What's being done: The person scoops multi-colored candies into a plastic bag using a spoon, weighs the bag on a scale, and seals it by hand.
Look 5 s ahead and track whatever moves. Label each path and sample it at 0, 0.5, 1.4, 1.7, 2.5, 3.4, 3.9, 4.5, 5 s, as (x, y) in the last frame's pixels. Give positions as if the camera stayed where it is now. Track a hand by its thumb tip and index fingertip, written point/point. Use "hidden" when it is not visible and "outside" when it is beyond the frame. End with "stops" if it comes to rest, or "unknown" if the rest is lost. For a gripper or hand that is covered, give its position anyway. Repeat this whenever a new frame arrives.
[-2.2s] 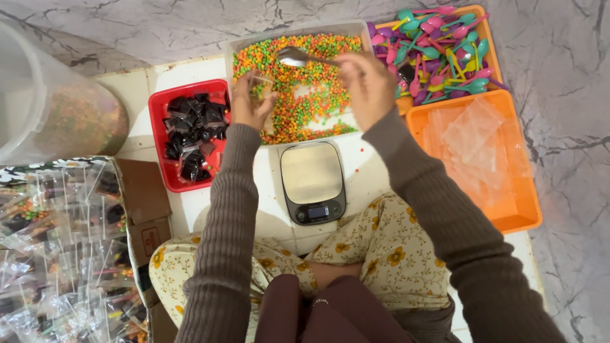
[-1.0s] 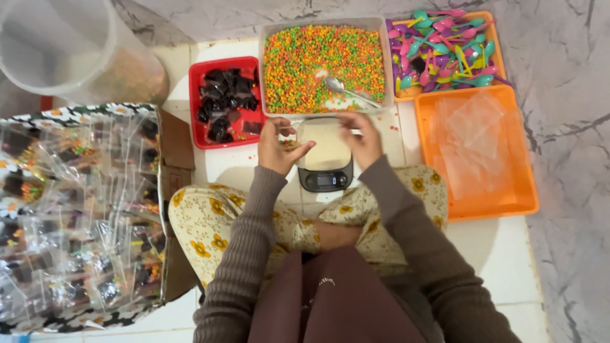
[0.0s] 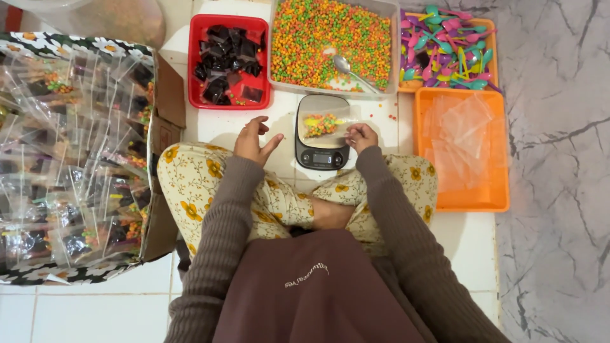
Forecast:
clear candy bag with yellow spoon: (327, 124) (326, 126) (326, 126) (326, 124) (194, 83) (192, 77) (204, 73) (226, 86) (227, 87)
small dark sauce packet: hidden hidden hidden hidden hidden hidden (206, 18) (222, 52) (218, 58)
left hand: (282, 137)/(265, 119) (281, 132)/(267, 119) (283, 132)/(270, 122) (283, 132)/(271, 122) (201, 91)/(183, 81) (201, 84)/(184, 78) (207, 84)/(195, 76) (234, 99)/(221, 85) (236, 100)/(224, 84)
right hand: (352, 130)/(348, 128) (359, 130)/(358, 125) (361, 126)/(362, 126) (350, 123)/(353, 123) (256, 64)/(249, 48) (266, 83)/(252, 69) (203, 16)/outside (230, 50)/(204, 39) (228, 60)/(201, 33)

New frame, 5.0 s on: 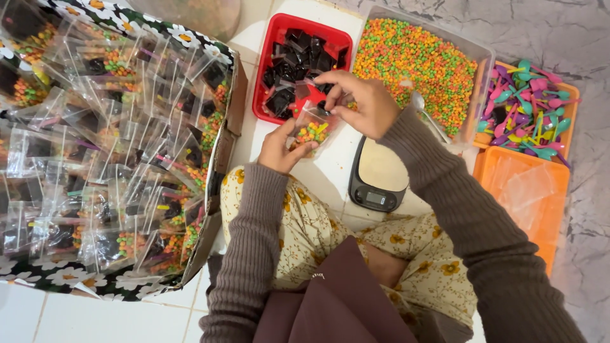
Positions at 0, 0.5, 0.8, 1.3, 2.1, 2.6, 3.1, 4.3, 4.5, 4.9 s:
clear candy bag with yellow spoon: (314, 127) (315, 130) (318, 133) (341, 151) (404, 232) (414, 263) (418, 254) (417, 227) (331, 158) (162, 176)
small dark sauce packet: (326, 107) (322, 120) (323, 126) (347, 148) (422, 224) (435, 249) (438, 246) (425, 217) (333, 163) (150, 187)
left hand: (322, 146)/(313, 125) (321, 148)/(315, 125) (324, 151)/(316, 132) (341, 169)/(336, 151) (418, 208)/(418, 200) (437, 228)/(432, 224) (435, 225)/(430, 223) (410, 237)/(395, 228) (344, 188)/(330, 170) (176, 204)/(143, 193)
right hand: (334, 109)/(317, 79) (337, 112)/(324, 85) (354, 116)/(318, 90) (371, 147)/(363, 112) (443, 214)/(467, 174) (448, 234)/(487, 192) (446, 231)/(495, 193) (459, 204)/(506, 165) (457, 165)/(483, 145) (459, 182)/(475, 174)

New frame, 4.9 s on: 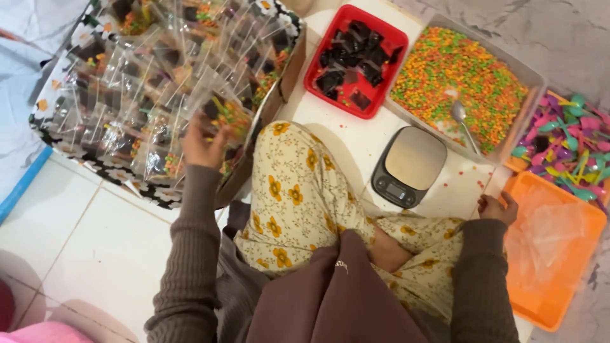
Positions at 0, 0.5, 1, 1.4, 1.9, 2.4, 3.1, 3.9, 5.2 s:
clear candy bag with yellow spoon: (222, 107) (238, 100) (239, 100) (232, 95) hidden hidden hidden hidden hidden
clear plastic zip bag: hidden hidden hidden hidden hidden hidden hidden (564, 212) (498, 202)
left hand: (229, 128)/(206, 112) (256, 124)/(252, 125) (259, 128)/(255, 124) (250, 113)/(235, 104) (350, 128)/(353, 117) (340, 136)/(341, 129) (345, 139)/(342, 135) (447, 175)/(449, 159) (487, 215)/(509, 174)
right hand: (486, 195)/(504, 192) (481, 199)/(494, 195) (475, 202)/(482, 195) (473, 199)/(476, 193) (502, 203)/(506, 196) (527, 261)/(532, 258) (539, 232)/(549, 242) (548, 233)/(568, 230) (499, 203)/(522, 177)

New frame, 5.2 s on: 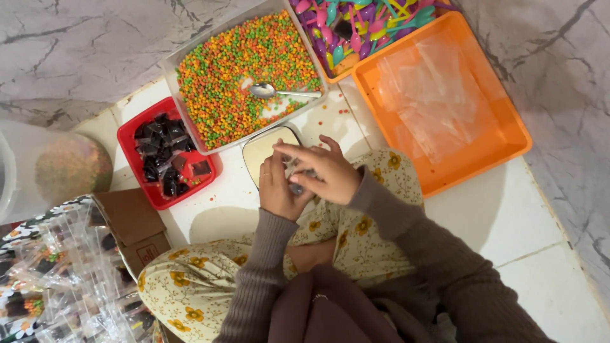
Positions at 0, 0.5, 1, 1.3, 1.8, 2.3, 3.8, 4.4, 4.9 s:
metal spoon: (282, 92) (282, 92) (282, 92) (282, 92) (282, 92) (282, 92) (259, 101) (254, 102) (240, 79)
clear plastic zip bag: (295, 171) (255, 207) (252, 211) (243, 205) (235, 206) (238, 234) (224, 227) (197, 149) (215, 115)
purple plastic spoon: hidden hidden hidden (296, 57) (227, 192) hidden (219, 231) (192, 155) (190, 146)
left hand: (314, 178)/(278, 143) (270, 208)/(231, 179) (267, 214)/(230, 185) (262, 205)/(218, 176) (256, 215)/(207, 178) (262, 233)/(257, 215) (240, 238)/(208, 201) (215, 163)/(172, 131) (225, 126)/(194, 95)
right hand: (292, 175)/(275, 145) (343, 68)/(338, 64) (336, 61)/(333, 60) (330, 51)/(319, 52) (233, 177)/(218, 171) (245, 230)/(196, 230) (278, 102)/(261, 98) (270, 97)/(262, 98) (258, 67)/(252, 74)

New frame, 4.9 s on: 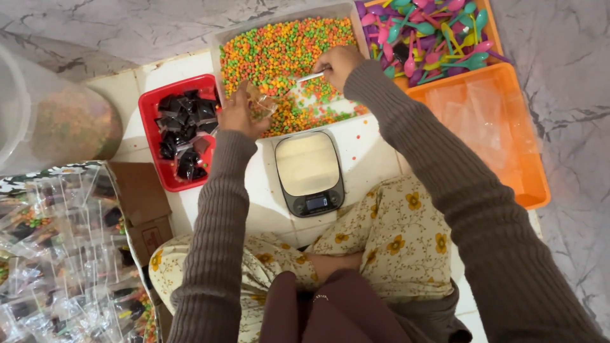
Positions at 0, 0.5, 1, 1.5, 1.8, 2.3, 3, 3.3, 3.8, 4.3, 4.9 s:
metal spoon: (303, 78) (283, 89) (345, 102) (286, 126) (280, 118) (289, 79) (270, 83) (317, 89) (297, 117) (282, 86) (308, 78)
clear plastic zip bag: (261, 107) (268, 99) (234, 111) (219, 116) (214, 118) (233, 113) (246, 109) (237, 111) (232, 119) (243, 114) (235, 115)
purple plastic spoon: (233, 134) (232, 124) (230, 114) (214, 123) (209, 123) (228, 119) hidden hidden hidden hidden hidden
left hand: (269, 120)/(244, 81) (276, 114)/(254, 75) (246, 118)/(222, 83) (236, 131)/(202, 96) (232, 134)/(197, 97) (243, 126)/(215, 84) (257, 119)/(233, 82) (249, 123)/(223, 84) (245, 132)/(215, 96) (252, 128)/(225, 84) (247, 128)/(219, 88)
right hand: (325, 70)/(315, 75) (301, 95)/(292, 81) (365, 101)/(369, 98) (293, 124)/(289, 124) (297, 119)/(293, 117) (310, 76)/(305, 77) (286, 78)/(290, 79) (337, 88)/(335, 95) (314, 118)/(310, 114) (305, 82)/(297, 83) (333, 78)/(325, 75)

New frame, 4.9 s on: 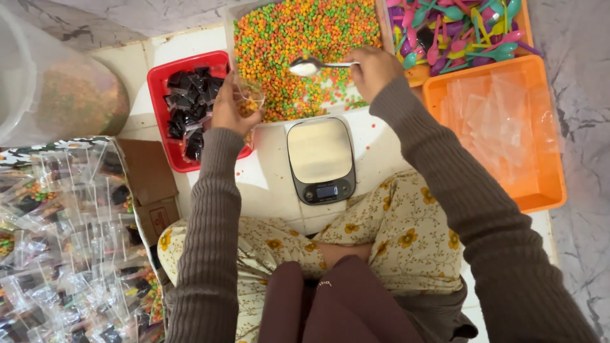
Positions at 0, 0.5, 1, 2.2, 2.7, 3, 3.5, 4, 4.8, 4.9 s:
metal spoon: (328, 65) (322, 88) (317, 95) (340, 97) (327, 88) stops
clear plastic zip bag: (250, 101) (255, 103) (254, 108) (258, 87) (273, 107) (300, 145) (325, 157) (321, 152) stops
purple plastic spoon: hidden hidden hidden hidden hidden (298, 146) (332, 155) stops
left hand: (262, 115)/(234, 70) (268, 113)/(238, 70) (269, 121)/(239, 83) (273, 100)/(244, 59) (289, 118)/(264, 85) (311, 158)/(292, 126) (253, 217)/(241, 195) (250, 216)/(247, 200) stops
right hand: (356, 67)/(347, 62) (343, 94)/(347, 92) (331, 104)/(329, 105) (360, 104)/(357, 104) (356, 114)/(355, 98) (314, 159)/(308, 148) (355, 169)/(353, 161) (352, 172)/(355, 159) (363, 170)/(373, 147) (363, 170)/(372, 148)

